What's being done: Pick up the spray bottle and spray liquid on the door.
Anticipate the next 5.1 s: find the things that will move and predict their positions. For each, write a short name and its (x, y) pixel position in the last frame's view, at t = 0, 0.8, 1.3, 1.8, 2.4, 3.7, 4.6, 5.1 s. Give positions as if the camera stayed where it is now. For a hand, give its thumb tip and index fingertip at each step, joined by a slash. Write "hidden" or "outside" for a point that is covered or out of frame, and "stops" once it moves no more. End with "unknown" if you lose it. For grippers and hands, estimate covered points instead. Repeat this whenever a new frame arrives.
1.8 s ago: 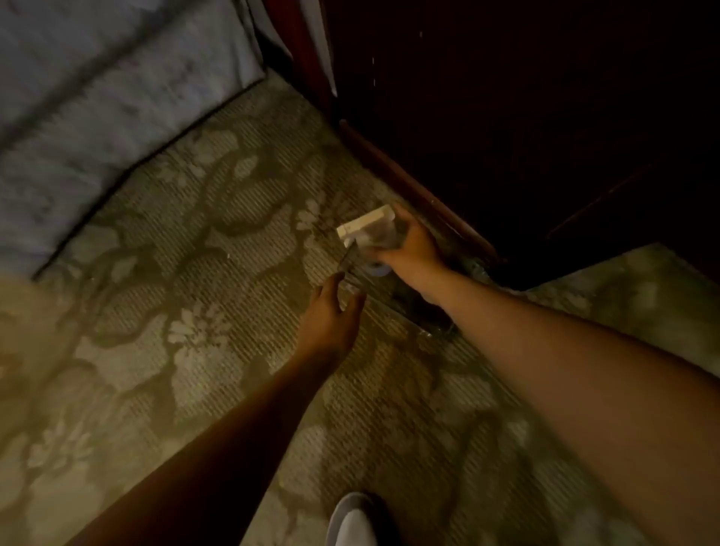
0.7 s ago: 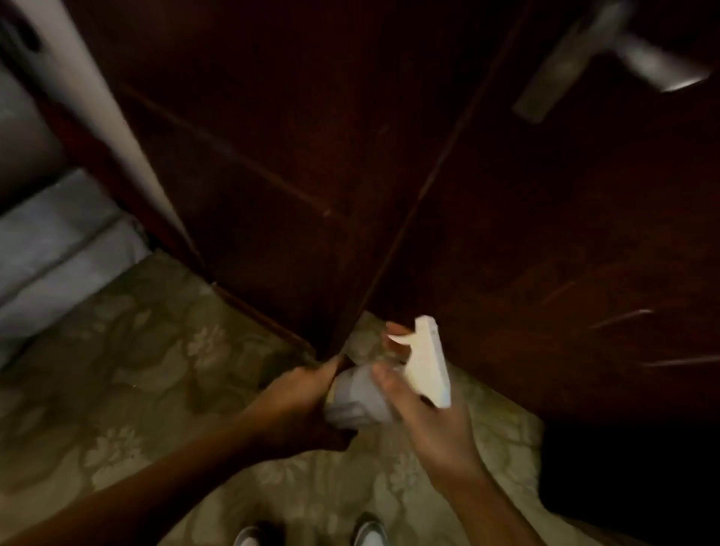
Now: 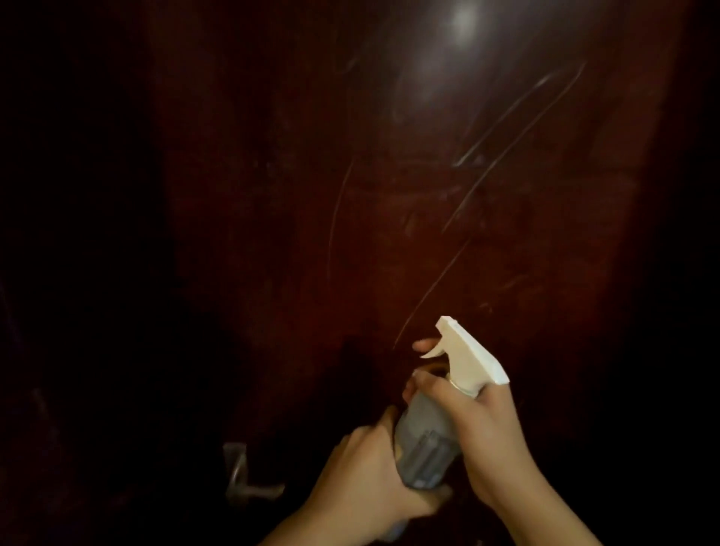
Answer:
translucent spray bottle with white trigger: (431, 433) (421, 115) (494, 132) (581, 134) (662, 170) (535, 299) (622, 348) (507, 441)
left hand: (452, 494)/(418, 403) (354, 172)/(296, 56) (376, 164)/(329, 62) (447, 177)/(421, 74) (454, 190)/(421, 78) (406, 295)/(389, 207) (438, 318)/(435, 232) (354, 379)/(335, 310)
right hand: (414, 378)/(415, 350) (391, 8)/(390, 8) (478, 26)/(482, 6) (560, 27)/(562, 30) (638, 81)/(643, 76) (506, 230)/(504, 236) (586, 277)/(589, 280) (463, 386)/(468, 391)

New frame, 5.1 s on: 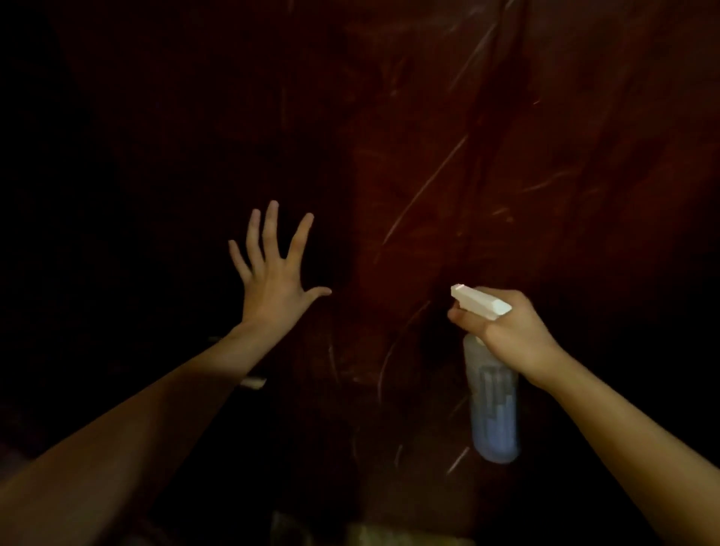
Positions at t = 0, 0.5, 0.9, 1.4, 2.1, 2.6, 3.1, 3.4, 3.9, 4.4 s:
translucent spray bottle with white trigger: (491, 383) (367, 428) (440, 462) (482, 484) (409, 525) (376, 534) outside outside outside outside
left hand: (330, 292)/(304, 209) (311, 303)/(288, 227) (373, 380)/(372, 317) (417, 414)/(418, 356) (350, 439)/(325, 400) (352, 446)/(328, 406) (411, 478)/(421, 441) (408, 470)/(423, 437) (409, 523)/(409, 481) outside
right hand: (450, 314)/(456, 320) (345, 368)/(352, 375) (442, 402)/(444, 395) (458, 426)/(460, 429) (390, 481)/(393, 485) (361, 490)/(367, 495) (453, 502)/(456, 497) (454, 502)/(457, 505) (432, 526)/(434, 522) outside

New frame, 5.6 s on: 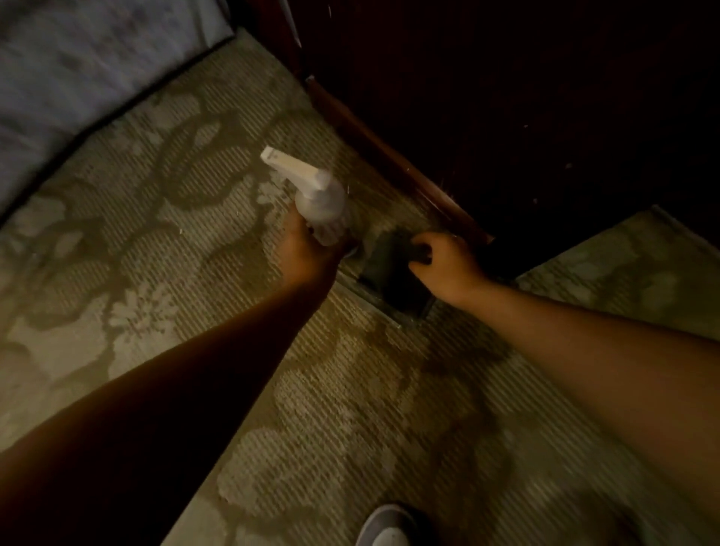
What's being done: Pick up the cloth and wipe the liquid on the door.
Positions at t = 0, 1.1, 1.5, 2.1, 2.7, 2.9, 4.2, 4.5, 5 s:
translucent spray bottle with white trigger: (321, 205) (362, 97) (362, 97) hidden hidden hidden hidden hidden hidden
gray-green cloth with zigzag edges: (394, 270) (552, 204) hidden hidden hidden hidden hidden hidden hidden
left hand: (354, 239)/(317, 205) (565, 117)/(580, 85) unknown
right hand: (412, 264)/(412, 244) (658, 202)/(644, 167) unknown

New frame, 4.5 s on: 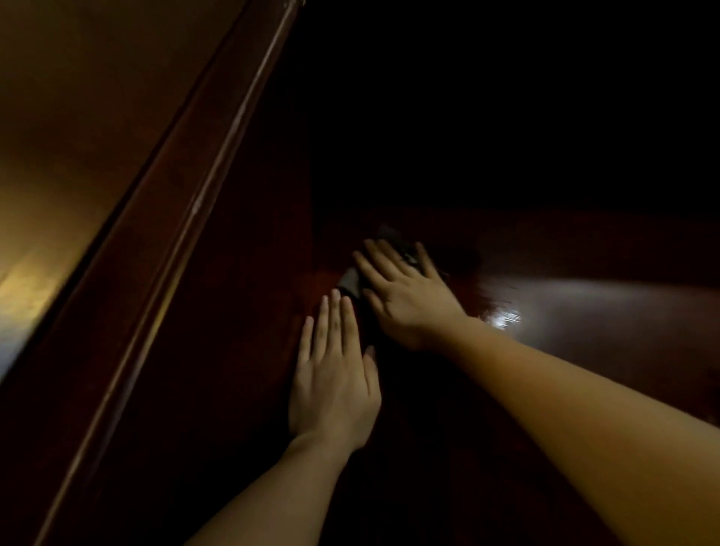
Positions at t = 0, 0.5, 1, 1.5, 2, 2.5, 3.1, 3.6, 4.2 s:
gray-green cloth with zigzag edges: (388, 268) (533, 280) (552, 284) (560, 267) (672, 251) (696, 253) outside outside outside
left hand: (369, 345)/(341, 306) (388, 345)/(344, 296) (463, 293)/(427, 252) (457, 296)/(426, 257) (587, 277)/(560, 235) (621, 266)/(582, 243) outside/(687, 230) (717, 274)/(673, 233) (622, 285)/(572, 248)
right hand: (363, 283)/(359, 245) (503, 284)/(510, 243) (532, 293)/(527, 252) (528, 274)/(529, 234) (647, 257)/(651, 222) (677, 265)/(658, 227) outside outside outside

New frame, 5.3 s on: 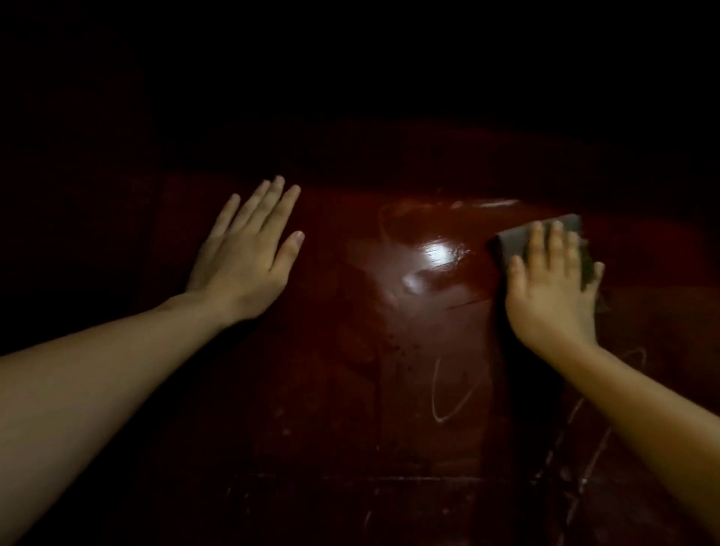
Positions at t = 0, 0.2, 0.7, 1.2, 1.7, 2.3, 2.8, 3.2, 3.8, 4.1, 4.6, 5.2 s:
gray-green cloth with zigzag edges: (548, 257) (377, 272) (454, 246) (538, 280) (464, 323) (544, 341) (718, 296) (703, 286) outside (719, 357) outside (707, 394)
left hand: (297, 229)/(292, 180) (282, 241)/(277, 186) (297, 256)/(296, 206) (329, 261)/(321, 213) (373, 267)/(352, 227) (472, 271)/(461, 229) (574, 292)/(553, 246) (645, 291)/(619, 242) (665, 301)/(640, 250) (664, 293)/(639, 253) (619, 327)/(594, 278) (476, 336)/(463, 285)
right hand: (518, 259)/(541, 225) (349, 304)/(348, 251) (420, 258)/(438, 215) (510, 286)/(529, 246) (444, 359)/(435, 303) (533, 370)/(517, 317) (691, 298)/(703, 262) (689, 302)/(688, 260) outside (702, 382)/(695, 330) outside (672, 403)/(684, 357)

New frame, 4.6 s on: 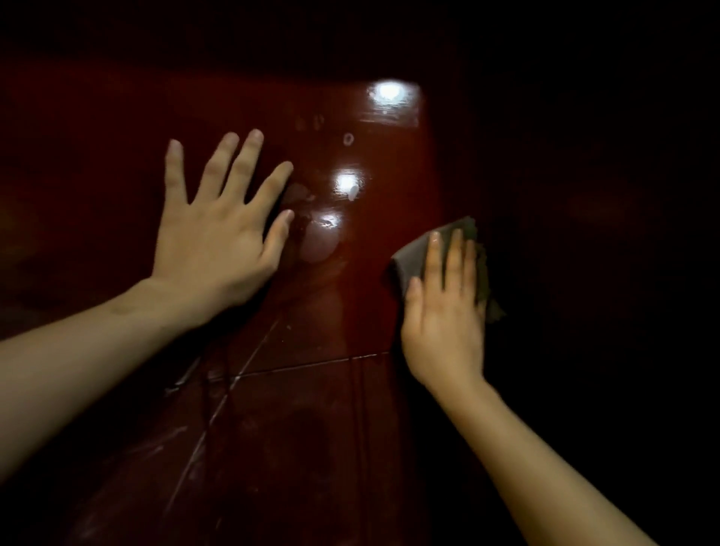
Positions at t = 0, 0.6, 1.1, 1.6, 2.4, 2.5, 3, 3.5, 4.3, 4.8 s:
gray-green cloth with zigzag edges: (447, 268) (387, 271) (330, 200) (1, 346) outside outside outside outside (92, 416) (482, 335)
left hand: (289, 211)/(281, 159) (94, 239)/(95, 178) outside outside outside outside outside outside outside (201, 314)/(175, 248)
right hand: (416, 282)/(438, 237) (352, 285)/(379, 237) (309, 219)/(325, 169) outside outside outside outside outside (41, 464)/(51, 386) (453, 345)/(477, 304)

